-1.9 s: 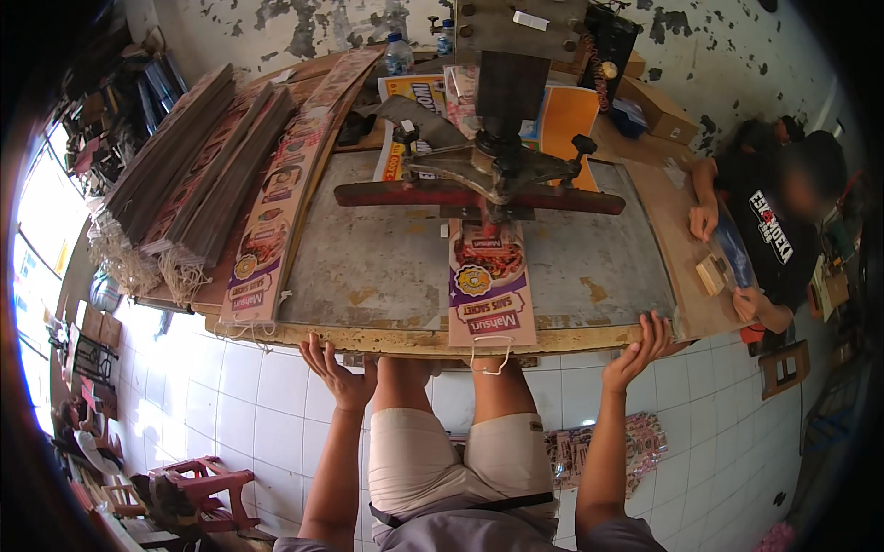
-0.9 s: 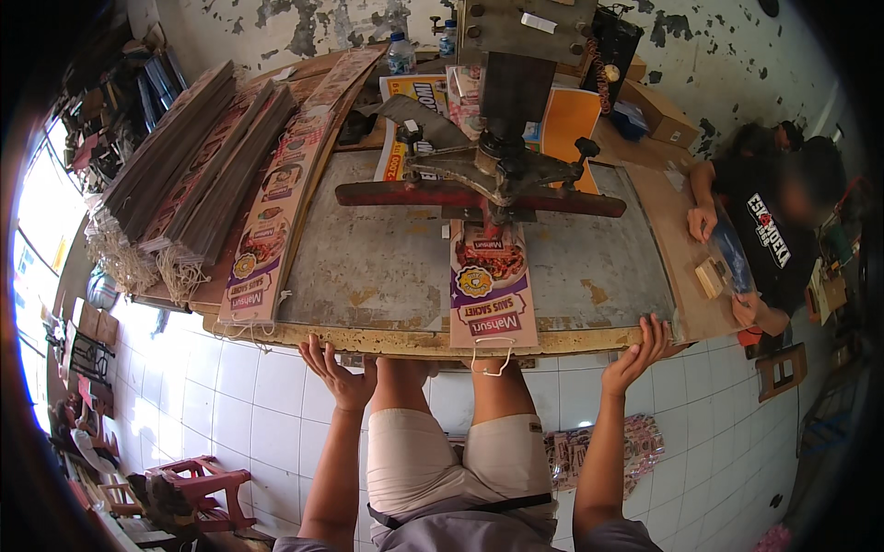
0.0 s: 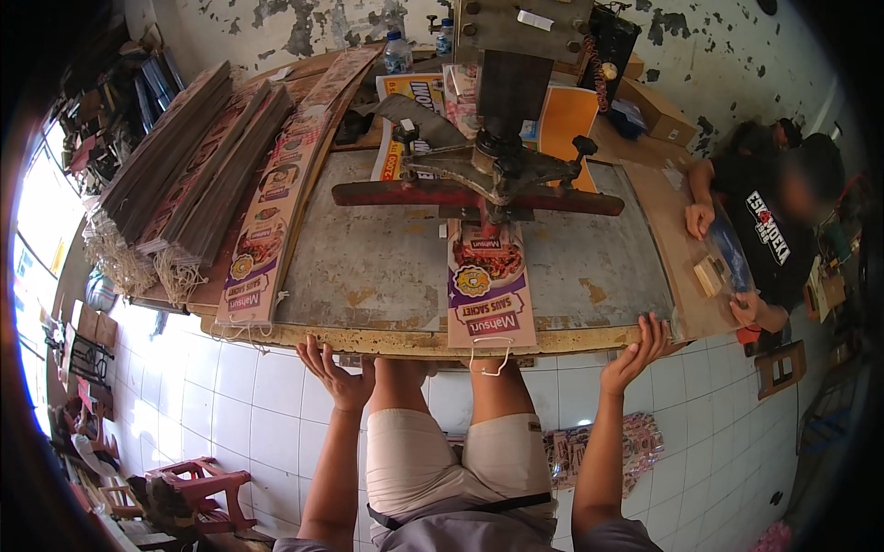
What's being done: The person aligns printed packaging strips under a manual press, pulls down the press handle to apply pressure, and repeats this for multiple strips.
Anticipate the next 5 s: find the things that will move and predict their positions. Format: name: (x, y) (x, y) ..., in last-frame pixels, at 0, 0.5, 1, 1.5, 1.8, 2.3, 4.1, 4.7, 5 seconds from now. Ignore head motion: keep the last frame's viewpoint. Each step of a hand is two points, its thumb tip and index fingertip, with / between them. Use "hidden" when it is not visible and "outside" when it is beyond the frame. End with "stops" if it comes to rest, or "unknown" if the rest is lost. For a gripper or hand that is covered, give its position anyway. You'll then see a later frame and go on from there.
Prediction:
long printed sauce packaging strip: (486, 255) (486, 255) (486, 255) (486, 255) (486, 255) (485, 240) hidden (608, 506) (608, 506)

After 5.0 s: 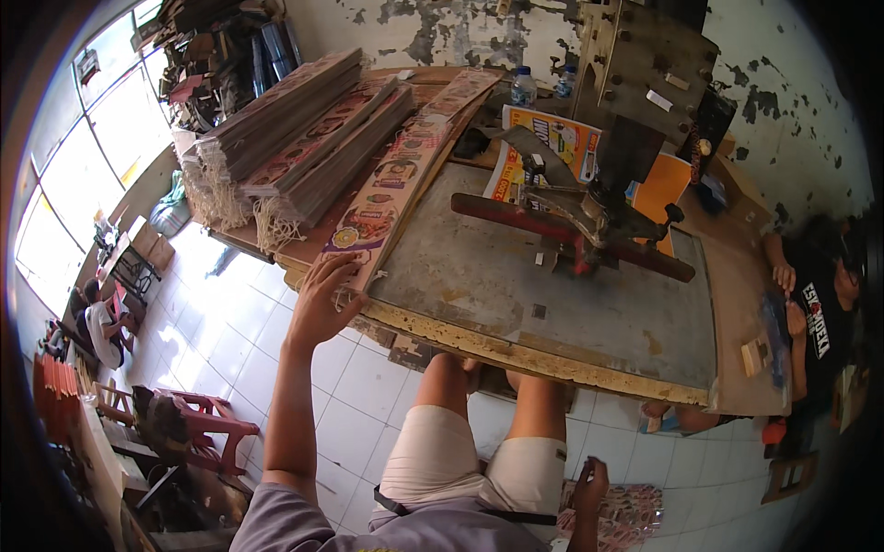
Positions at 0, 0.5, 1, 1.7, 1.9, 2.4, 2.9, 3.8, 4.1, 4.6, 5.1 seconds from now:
long printed sauce packaging strip: (396, 170) (400, 170) (399, 171) (404, 288) (426, 314) (494, 335) (500, 374) (559, 391) (549, 396) (547, 400) (546, 404)
left hand: (362, 296)/(358, 263) (356, 292)/(356, 266) (355, 289)/(363, 266) (421, 469)/(430, 452) (452, 503)/(471, 484) (468, 417)/(440, 367) (453, 430)/(430, 383) (545, 353)/(554, 304) (537, 355)/(549, 307) stops
right hand: (587, 466)/(587, 463) (587, 400)/(601, 383) (579, 395)/(593, 376) (479, 372)/(433, 373) (464, 387)/(458, 362) (541, 406)/(544, 372) (555, 432)/(559, 397) (576, 471)/(600, 437) (568, 474)/(584, 443) (592, 370)/(607, 337) (589, 372)/(604, 337)

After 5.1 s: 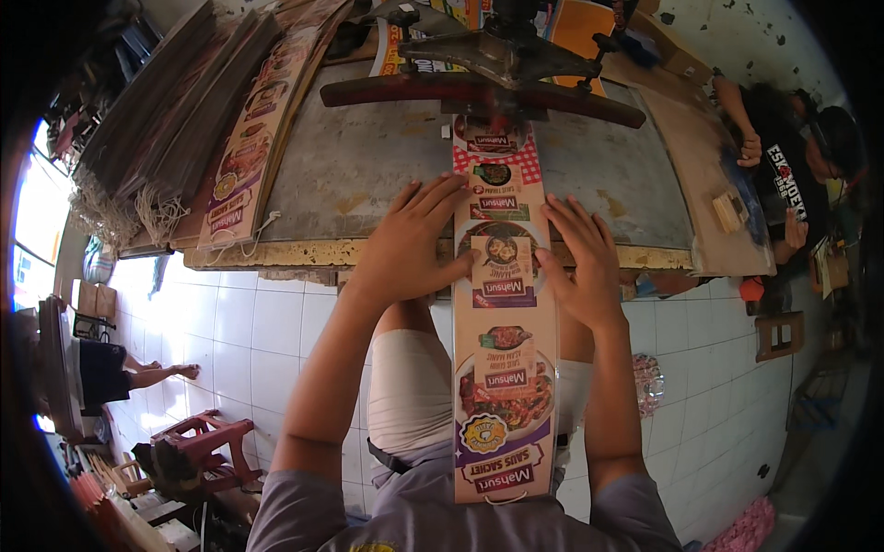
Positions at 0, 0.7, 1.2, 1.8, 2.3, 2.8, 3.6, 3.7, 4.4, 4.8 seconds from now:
small wooden block: (728, 211) (728, 211) (728, 211) (728, 211) (728, 211) (728, 211) (728, 211) (727, 212) (556, 230) (496, 167)

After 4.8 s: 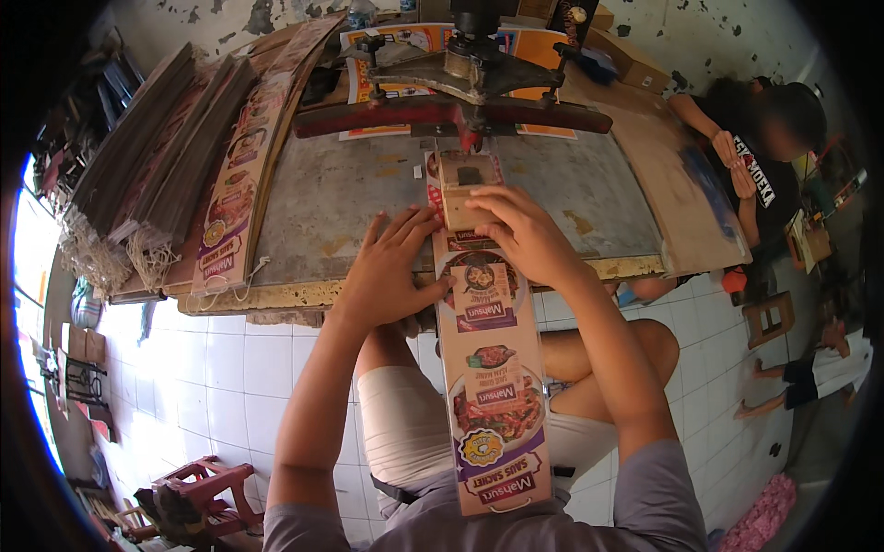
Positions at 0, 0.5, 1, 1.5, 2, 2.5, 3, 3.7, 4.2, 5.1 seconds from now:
small wooden block: (467, 201) (462, 189) (462, 189) (465, 191) (463, 190) (463, 190) (463, 190) (467, 190) (477, 202) (692, 206)
left hand: (446, 279)/(434, 220) (446, 282)/(436, 221) (447, 284)/(437, 221) (445, 284)/(436, 221) (440, 285)/(431, 222) (434, 286)/(434, 220) (439, 285)/(431, 215) (448, 280)/(441, 206) (450, 301)/(452, 233) (349, 322)/(299, 304)
right hand: (485, 230)/(472, 203) (476, 216)/(467, 190) (479, 212)/(471, 187) (475, 212)/(479, 188) (510, 182)/(510, 171) (503, 193)/(492, 171) (501, 190)/(502, 179) (488, 211)/(502, 185) (492, 235)/(500, 201) (693, 222)/(702, 216)

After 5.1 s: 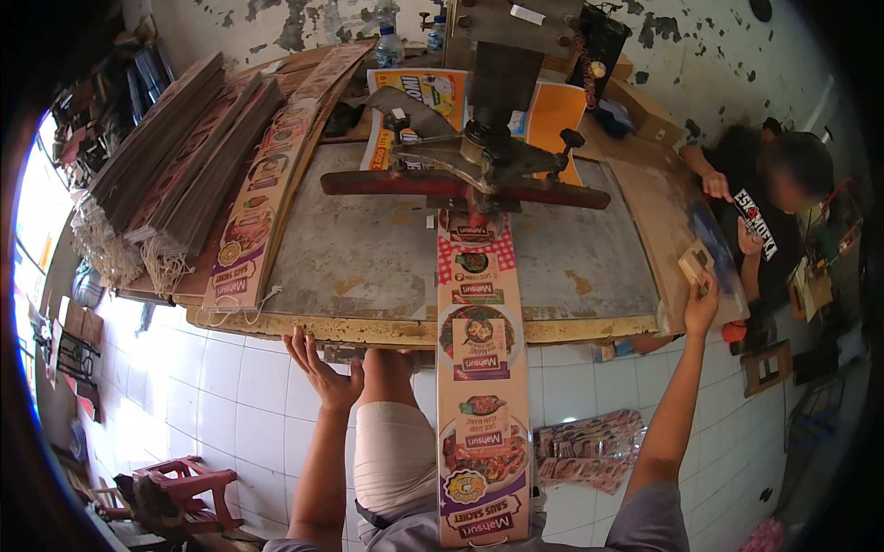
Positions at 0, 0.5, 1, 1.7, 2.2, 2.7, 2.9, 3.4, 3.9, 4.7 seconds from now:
right hand: (696, 279)/(705, 273) (639, 323)/(638, 303) (638, 331)/(640, 306) stops

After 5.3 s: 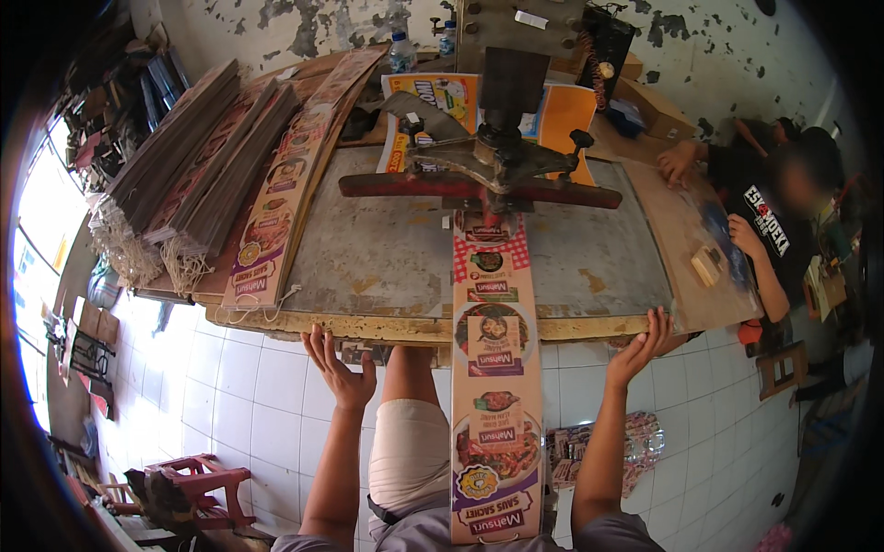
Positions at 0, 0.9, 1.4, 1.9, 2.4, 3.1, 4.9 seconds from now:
long printed sauce packaging strip: (496, 366) (492, 361) (500, 311) (495, 299) (494, 310) stops
left hand: (363, 351)/(326, 331) (462, 453)/(450, 414) (464, 395)/(443, 351) (463, 382)/(450, 339) (460, 394)/(447, 347) (457, 397)/(446, 349) (456, 316)/(452, 260)
right hand: (645, 334)/(652, 310) (525, 411)/(545, 366) (533, 348)/(542, 321) (527, 331)/(538, 309) (527, 345)/(537, 322) (525, 346)/(534, 322) (650, 265)/(660, 244)

